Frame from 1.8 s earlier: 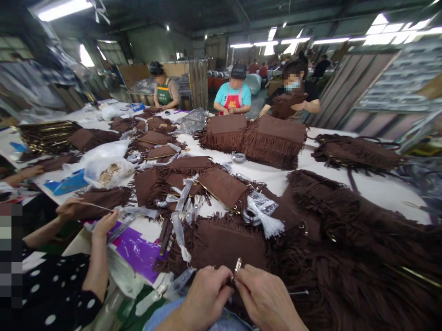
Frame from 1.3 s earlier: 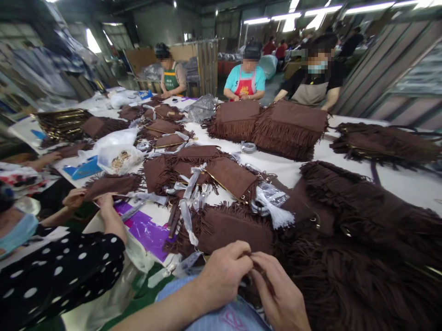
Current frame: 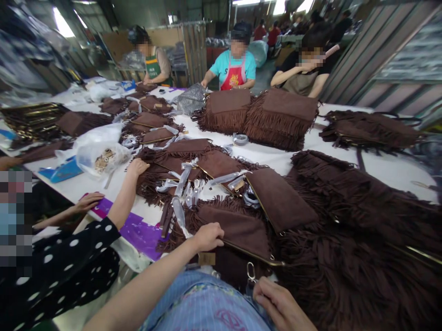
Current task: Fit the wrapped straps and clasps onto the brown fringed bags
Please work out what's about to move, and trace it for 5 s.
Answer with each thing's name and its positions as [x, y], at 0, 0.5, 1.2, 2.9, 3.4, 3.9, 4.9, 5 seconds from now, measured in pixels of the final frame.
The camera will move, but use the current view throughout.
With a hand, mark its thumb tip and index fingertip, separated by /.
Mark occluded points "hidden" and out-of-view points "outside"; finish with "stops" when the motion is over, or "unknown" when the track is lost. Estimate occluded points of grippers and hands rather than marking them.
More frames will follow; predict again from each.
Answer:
brown fringed bag: [233, 234] [238, 217] [231, 233] [229, 229] [234, 225] [229, 225] [231, 218] [231, 216]
coiled wrapped strap with clasps: [257, 296] [247, 284] [217, 273] [283, 292] [269, 288] [255, 284] [232, 262] [231, 262]
left hand: [222, 245]/[220, 243] [221, 225]/[217, 226] [193, 230]/[200, 228] [217, 247]/[221, 243] [227, 218]/[226, 220] [221, 207]/[220, 212] [209, 229]/[217, 222] [211, 223]/[217, 221]
right hand: [255, 292]/[258, 308] [241, 268]/[242, 280] [200, 244]/[205, 250] [289, 274]/[292, 288] [251, 287]/[250, 299] [238, 241]/[238, 246] [210, 223]/[214, 231] [212, 221]/[215, 229]

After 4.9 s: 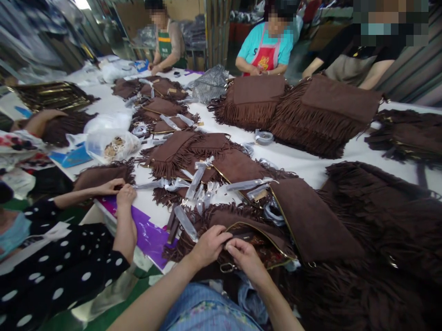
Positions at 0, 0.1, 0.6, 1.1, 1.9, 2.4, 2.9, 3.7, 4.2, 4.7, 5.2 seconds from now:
brown fringed bag: [252, 239] [252, 237] [251, 235] [249, 233] [248, 246] [249, 251] [249, 251] [250, 254] [249, 254] [248, 252] [249, 250]
coiled wrapped strap with clasps: [250, 296] [248, 295] [247, 296] [246, 296] [249, 300] [249, 305] [250, 304] [248, 304] [247, 303] [244, 303] [250, 287]
left hand: [222, 245]/[233, 238] [225, 239]/[232, 236] [227, 238]/[231, 237] [225, 243]/[234, 238] [241, 270]/[243, 281] [238, 278]/[237, 290] [233, 271]/[233, 279] [233, 276]/[235, 286] [231, 274]/[234, 284] [230, 283]/[230, 289] [223, 271]/[234, 262]
right hand: [227, 244]/[230, 252] [229, 243]/[231, 249] [227, 242]/[228, 247] [228, 238]/[233, 243] unknown

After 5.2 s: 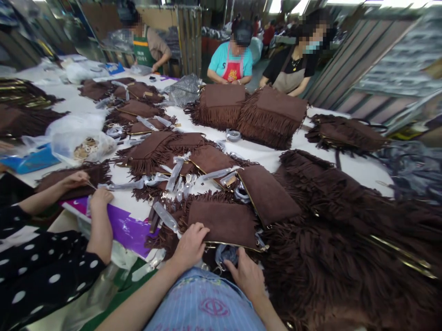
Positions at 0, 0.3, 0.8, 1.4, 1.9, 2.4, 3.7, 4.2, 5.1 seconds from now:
brown fringed bag: [221, 222] [222, 220] [224, 221] [225, 226] [217, 226] [215, 226] [215, 220] [144, 124] [147, 125]
left hand: [201, 242]/[210, 234] [199, 235]/[207, 234] [204, 240]/[211, 240] [180, 239]/[183, 241] [176, 228]/[185, 225] [240, 279]/[234, 259] [218, 244]/[219, 239] [144, 120]/[150, 124] [215, 180]/[211, 189]
right hand: [231, 262]/[237, 261] [233, 257]/[240, 255] [233, 232]/[238, 229] [240, 267]/[238, 269] [259, 265]/[253, 265] [235, 283]/[222, 261] unknown

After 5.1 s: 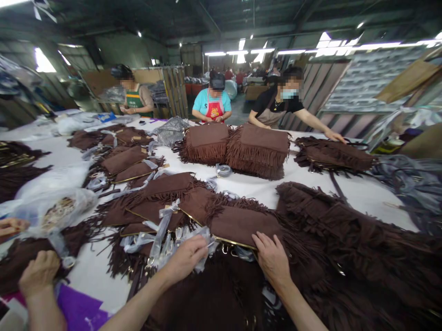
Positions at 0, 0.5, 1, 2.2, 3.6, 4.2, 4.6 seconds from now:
brown fringed bag with tag: [245, 226] outside outside outside stops
brown fringed bag: [285, 295] [285, 295] [285, 295] [276, 256] [192, 241] stops
left hand: [208, 247]/[205, 260] outside outside [63, 290]/[86, 280] unknown
right hand: [261, 247]/[251, 236] outside outside [272, 269]/[266, 251] [292, 269]/[290, 277] unknown

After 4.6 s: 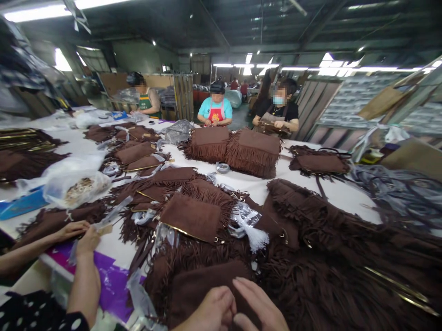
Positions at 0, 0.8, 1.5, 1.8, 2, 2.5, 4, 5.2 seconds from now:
coiled wrapped strap with clasps: [237, 228] [238, 230] [245, 245] [235, 262] [222, 279] [201, 282] [214, 312] [247, 282]
left hand: [236, 287]/[234, 304] [203, 273]/[203, 281] [207, 273]/[209, 277] [206, 266]/[213, 268] [211, 270]/[215, 263] [195, 259]/[196, 245] [217, 296]/[228, 284] [247, 273]/[243, 288]
right hand: [234, 314]/[226, 295] [242, 235]/[240, 240] [244, 250]/[246, 260] [241, 285]/[238, 293] [229, 310]/[225, 315] [223, 290]/[223, 306] [222, 299]/[219, 313] [246, 276]/[240, 275]

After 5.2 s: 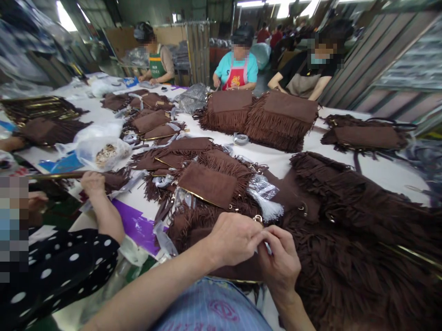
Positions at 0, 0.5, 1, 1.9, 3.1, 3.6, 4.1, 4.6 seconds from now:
brown fringed bag with tag: [224, 256] [227, 252] [230, 250] [229, 241] [226, 238] [226, 238] [219, 233] [219, 231]
coiled wrapped strap with clasps: [261, 241] [277, 277] [256, 298] [212, 270] [216, 266] [215, 266] [225, 266] [230, 270]
left hand: [266, 233]/[258, 244] [214, 282]/[216, 270] [216, 239]/[214, 248] [209, 229]/[209, 229] [207, 250]/[214, 248] [208, 244]/[212, 247] [219, 246]/[220, 249] [223, 255]/[219, 252]
right hand: [263, 236]/[257, 235] [295, 267]/[297, 269] [266, 297]/[272, 315] [205, 246]/[210, 254] [212, 252]/[218, 259] [214, 248]/[218, 257] [226, 230]/[225, 231] [233, 228]/[225, 235]

